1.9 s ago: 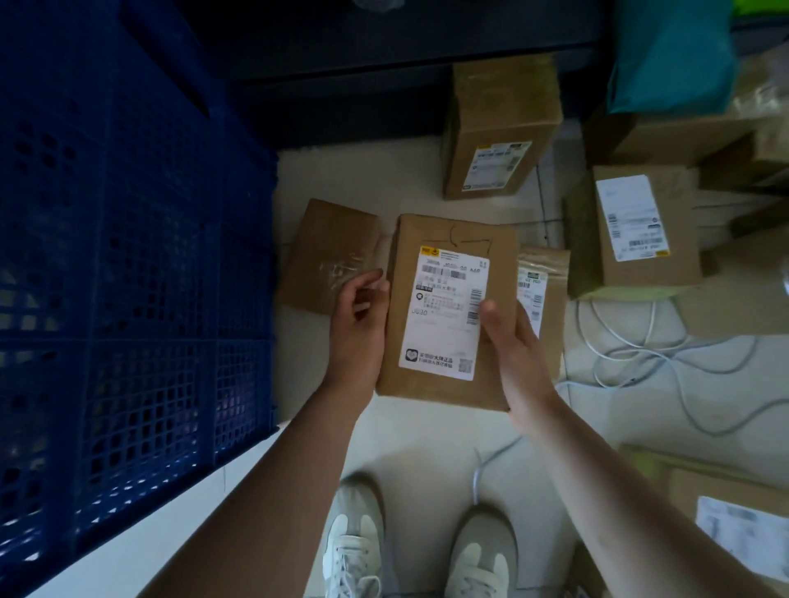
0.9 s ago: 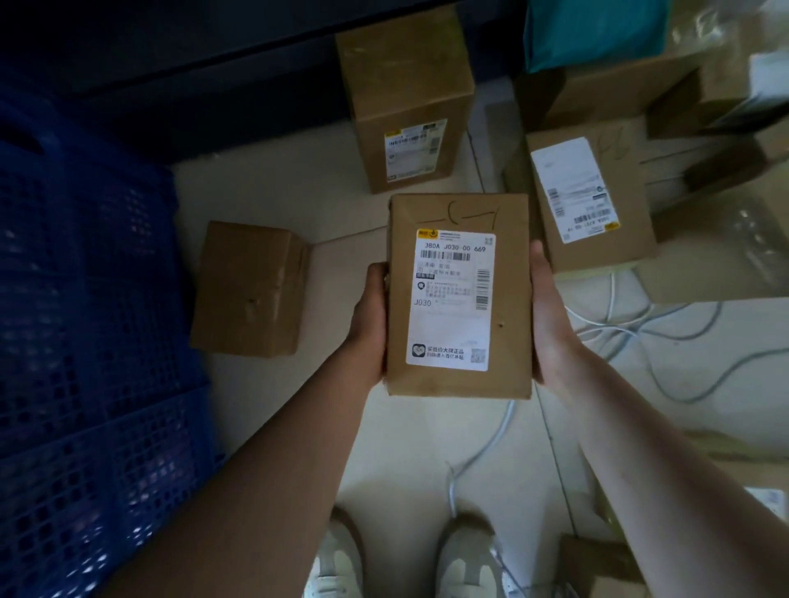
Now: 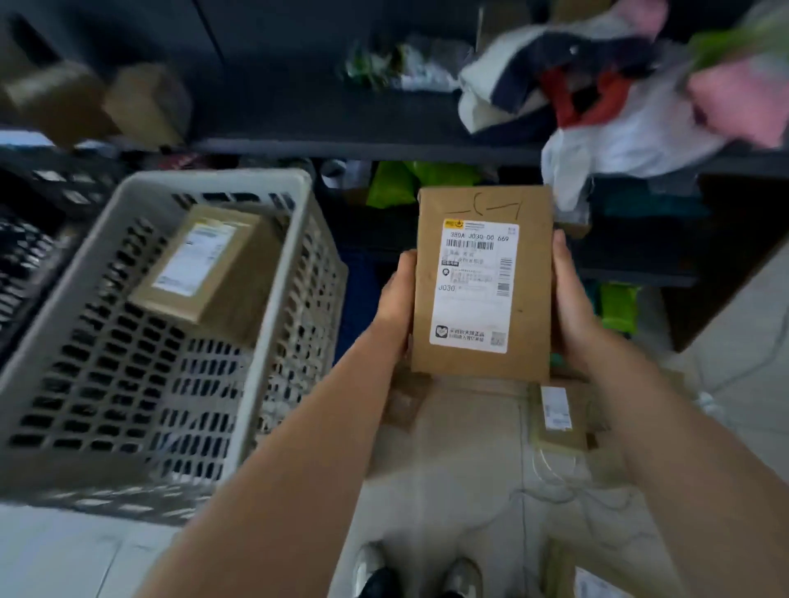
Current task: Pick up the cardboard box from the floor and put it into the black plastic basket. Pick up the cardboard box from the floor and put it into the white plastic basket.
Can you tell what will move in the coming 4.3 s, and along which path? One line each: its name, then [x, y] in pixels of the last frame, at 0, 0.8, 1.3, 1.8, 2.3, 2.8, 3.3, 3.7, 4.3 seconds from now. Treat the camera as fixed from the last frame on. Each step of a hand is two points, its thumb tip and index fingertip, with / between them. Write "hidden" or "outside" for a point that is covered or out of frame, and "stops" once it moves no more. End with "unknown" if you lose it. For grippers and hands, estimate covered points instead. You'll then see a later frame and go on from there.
cardboard box with white label and scribbled mark: [482, 282] outside [81, 225] [169, 214] [297, 251] [255, 253] [227, 239] [227, 239] hidden
taped cardboard box with white label: hidden hidden hidden hidden [212, 318] [234, 304] [234, 304] [234, 304] hidden
left hand: [422, 253]/[445, 277] outside outside outside/[45, 175] [126, 141]/[157, 185] [121, 82]/[157, 107] [328, 199]/[332, 227] [496, 314]/[494, 326] [480, 348]/[466, 344]

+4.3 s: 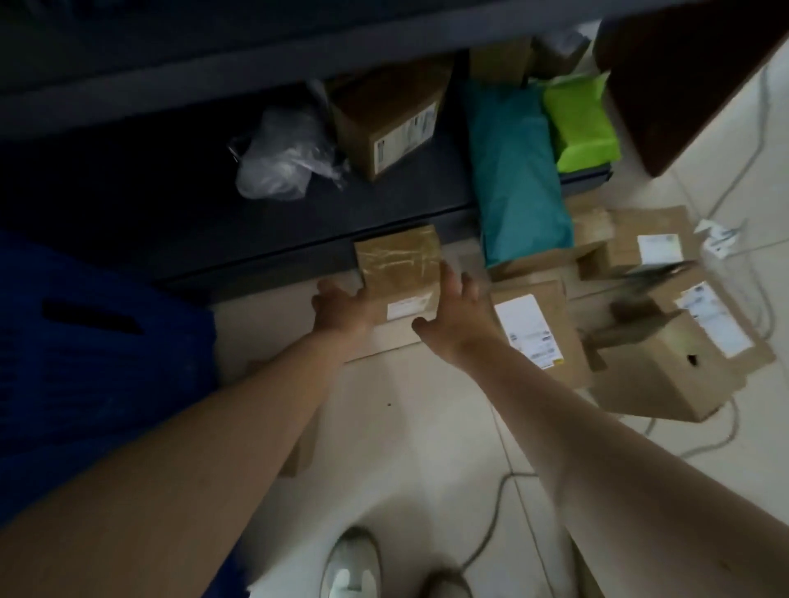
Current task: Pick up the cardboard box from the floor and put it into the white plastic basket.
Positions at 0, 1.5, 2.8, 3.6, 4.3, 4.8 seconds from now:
cardboard box with yellowish tape and label: [399, 273] [409, 383] [407, 408] [387, 452] stops
cardboard box marked 1-B: [296, 450] [296, 450] [296, 450] [278, 408] [320, 368] [348, 361]
left hand: [365, 287]/[338, 285] [370, 323]/[371, 357] [374, 407]/[370, 385] [225, 429]/[214, 420] [273, 359]/[279, 367] [301, 355]/[321, 364]
right hand: [419, 322]/[444, 261] [460, 341]/[452, 345] [427, 384]/[432, 374] [275, 437]/[295, 398] [294, 375]/[356, 347] [378, 366]/[359, 362]

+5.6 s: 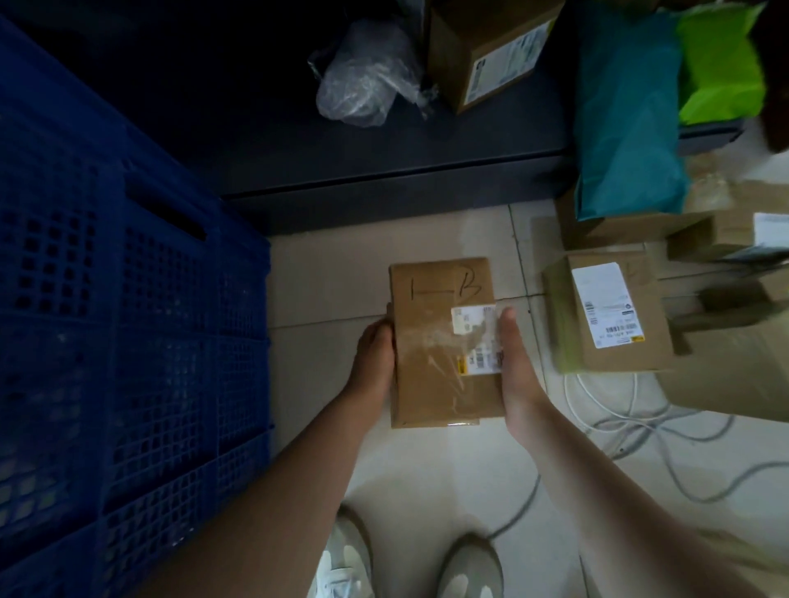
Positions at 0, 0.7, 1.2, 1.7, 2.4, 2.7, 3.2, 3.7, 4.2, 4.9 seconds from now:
cardboard box marked 1-B: [445, 343] [506, 175] hidden hidden hidden hidden hidden hidden hidden hidden
left hand: [395, 324]/[418, 331] [312, 109]/[419, 177] unknown
right hand: [503, 309]/[456, 324] outside/[536, 148] unknown

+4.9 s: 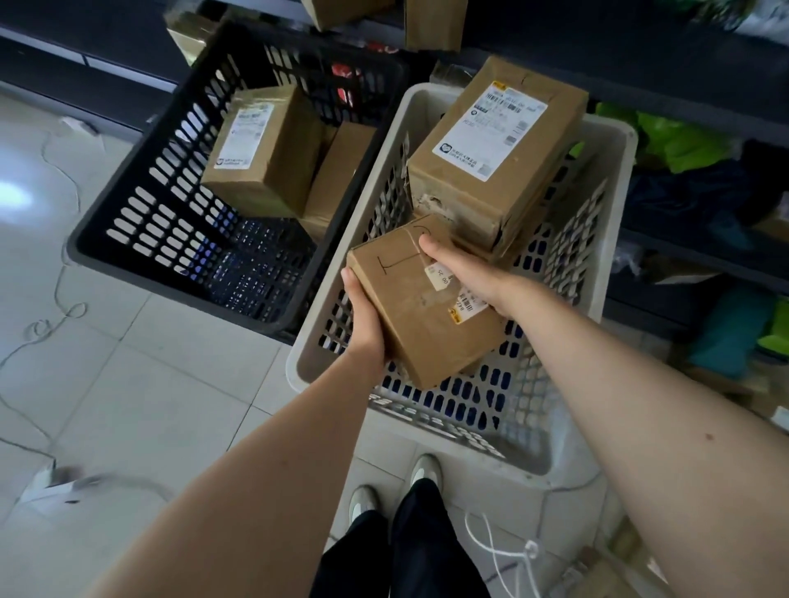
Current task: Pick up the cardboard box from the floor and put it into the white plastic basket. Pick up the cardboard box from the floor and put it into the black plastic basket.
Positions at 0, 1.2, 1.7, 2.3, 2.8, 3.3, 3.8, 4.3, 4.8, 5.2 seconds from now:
cardboard box marked 1-B: [425, 300] [469, 326] [469, 326] hidden hidden hidden hidden hidden hidden hidden
cardboard box with a hole in one end: hidden hidden [750, 471] [750, 471] [750, 471] [750, 471] [753, 470] [742, 453] [740, 433] [720, 428]
left hand: [347, 265]/[405, 283] [618, 270]/[637, 251] outside [730, 411]/[724, 400] [663, 403]/[676, 384] [697, 423]/[706, 401] [762, 458]/[765, 440] [766, 416]/[761, 437] [734, 423]/[748, 417] [731, 395]/[726, 403]
right hand: [414, 231]/[410, 272] [753, 306]/[759, 275] outside [779, 462]/[780, 447] [689, 426]/[706, 415] [705, 419]/[724, 407] [776, 479]/outside outside [771, 471]/[784, 462] [772, 454]/[774, 450]

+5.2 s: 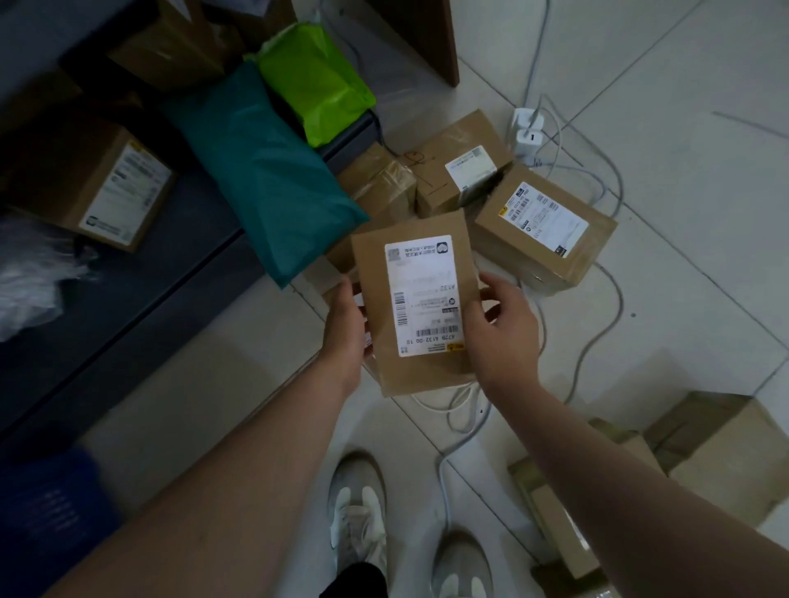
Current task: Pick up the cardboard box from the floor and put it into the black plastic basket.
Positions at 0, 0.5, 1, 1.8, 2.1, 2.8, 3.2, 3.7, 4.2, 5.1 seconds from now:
cardboard box with a hole in one end: [419, 303] [373, 328] [379, 304] [412, 283] [423, 265] [376, 299] [376, 298] hidden hidden hidden
left hand: [348, 276]/[373, 278] [308, 297]/[326, 319] [317, 273]/[352, 287] [389, 245]/[370, 267] [367, 257]/[360, 256] [334, 323]/[357, 312] [320, 306]/[354, 310] unknown
right hand: [473, 290]/[475, 270] [383, 265]/[406, 241] [423, 253]/[412, 264] [455, 231]/[452, 225] [430, 219]/[440, 241] [385, 255]/[414, 233] [379, 292]/[399, 285] unknown

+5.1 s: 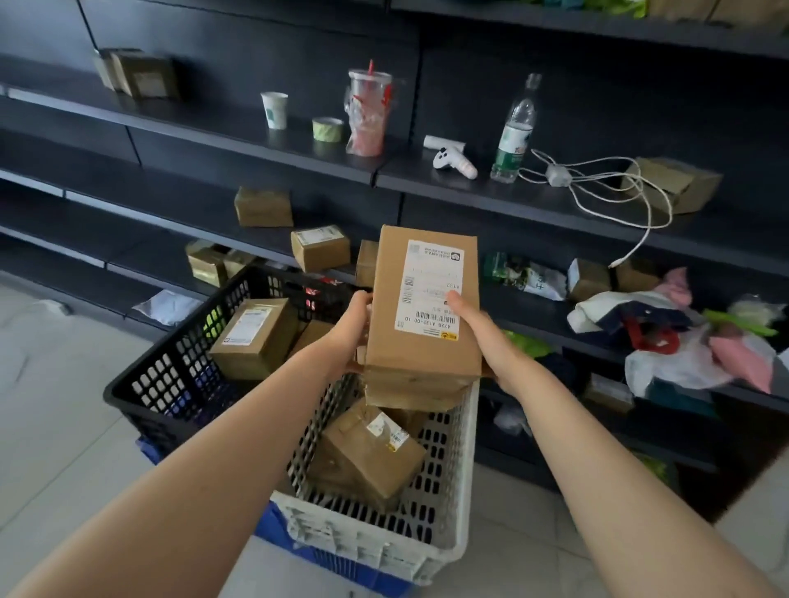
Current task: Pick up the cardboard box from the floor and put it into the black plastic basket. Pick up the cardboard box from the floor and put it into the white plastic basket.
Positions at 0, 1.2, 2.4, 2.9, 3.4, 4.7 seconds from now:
cardboard box with yellow-taped sides and large label: [417, 392] [386, 465] [362, 399] [362, 399] [362, 399] hidden
cardboard box with a hole in one end: [424, 305] [377, 380] [217, 292] [228, 288] hidden hidden
left hand: [367, 294]/[393, 315] [328, 379]/[313, 398] [221, 299]/[218, 309] [354, 274]/[362, 275] [705, 472]/[689, 486] [641, 524]/[637, 526]
right hand: [443, 290]/[442, 306] [393, 356]/[384, 370] [256, 292]/[272, 303] [387, 283]/[396, 297] outside [658, 556]/[656, 561]

